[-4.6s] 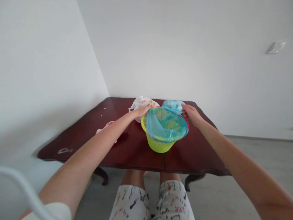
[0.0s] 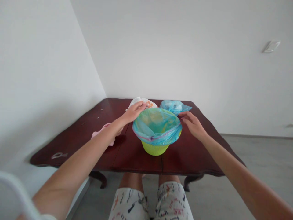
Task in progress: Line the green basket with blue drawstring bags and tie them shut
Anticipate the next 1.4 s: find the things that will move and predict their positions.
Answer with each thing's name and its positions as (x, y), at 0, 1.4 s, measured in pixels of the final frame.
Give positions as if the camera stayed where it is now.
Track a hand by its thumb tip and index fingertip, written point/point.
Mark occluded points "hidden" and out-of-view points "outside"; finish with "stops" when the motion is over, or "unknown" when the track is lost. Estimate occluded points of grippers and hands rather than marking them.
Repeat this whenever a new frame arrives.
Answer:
left hand: (146, 109)/(148, 110) (151, 138)/(151, 137)
right hand: (180, 120)/(178, 117) (177, 144)/(175, 145)

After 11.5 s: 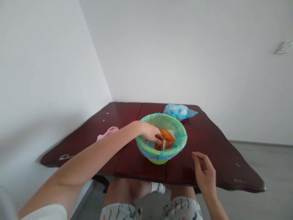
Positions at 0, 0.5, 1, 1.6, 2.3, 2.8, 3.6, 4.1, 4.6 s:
blue bag with red drawstrings: (162, 139) (162, 139) (161, 137) (162, 140) (165, 139) (165, 136) (162, 133) (164, 130) (165, 131)
right hand: (196, 156)/(194, 154) (194, 174)/(193, 169) (180, 156)/(177, 151) (183, 155)/(181, 155) (189, 147)/(188, 147) (188, 141)/(187, 137) (180, 128)/(181, 122) (185, 117)/(182, 114) (187, 123)/(192, 114)

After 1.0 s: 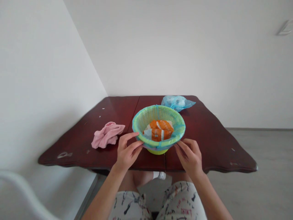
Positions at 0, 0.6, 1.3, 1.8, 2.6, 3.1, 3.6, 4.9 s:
blue bag with red drawstrings: (158, 130) (159, 132) (162, 132) (163, 129) (159, 126) (161, 123) stops
left hand: (140, 143)/(142, 142) (140, 140)/(141, 142) (145, 137)/(145, 136) (137, 131)/(134, 128) (138, 111)/(139, 110) (138, 102)/(140, 101) (128, 102)/(131, 102) (124, 102)/(122, 94)
right hand: (179, 146)/(175, 141) (181, 145)/(179, 145) (187, 137)/(186, 137) (186, 131)/(185, 128) (177, 119)/(178, 113) (182, 107)/(179, 105) (184, 114)/(190, 105) (212, 101)/(203, 104)

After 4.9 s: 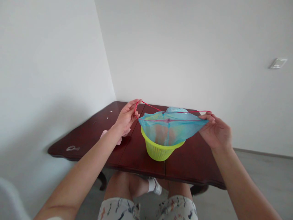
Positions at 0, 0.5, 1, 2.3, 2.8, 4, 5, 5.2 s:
blue bag with red drawstrings: (169, 128) (166, 129) (166, 126) (163, 132) (161, 133) (160, 134) (163, 132) (164, 131)
left hand: (138, 107)/(138, 100) (141, 100)/(142, 100) (143, 93)/(142, 89) (169, 108)/(170, 111) (162, 101)/(164, 107) (159, 116)/(159, 118) (151, 115)/(154, 127) (146, 121)/(146, 132)
right hand: (210, 114)/(203, 117) (190, 118)/(190, 103) (195, 108)/(189, 100) (167, 111)/(171, 116) (164, 122)/(164, 123) (161, 114)/(158, 115) (183, 105)/(185, 111) (189, 107)/(193, 114)

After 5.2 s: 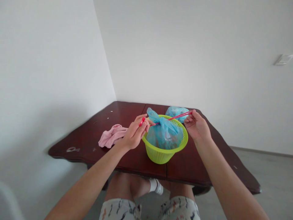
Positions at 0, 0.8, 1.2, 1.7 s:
blue bag with red drawstrings: (165, 132) (161, 135) (160, 136) (161, 132)
left hand: (146, 122)/(146, 133) (166, 125)/(165, 128) (160, 125)/(156, 119) (159, 127)/(158, 134)
right hand: (191, 106)/(195, 113) (160, 141)/(161, 115) (164, 132)/(159, 122) (159, 130)/(158, 120)

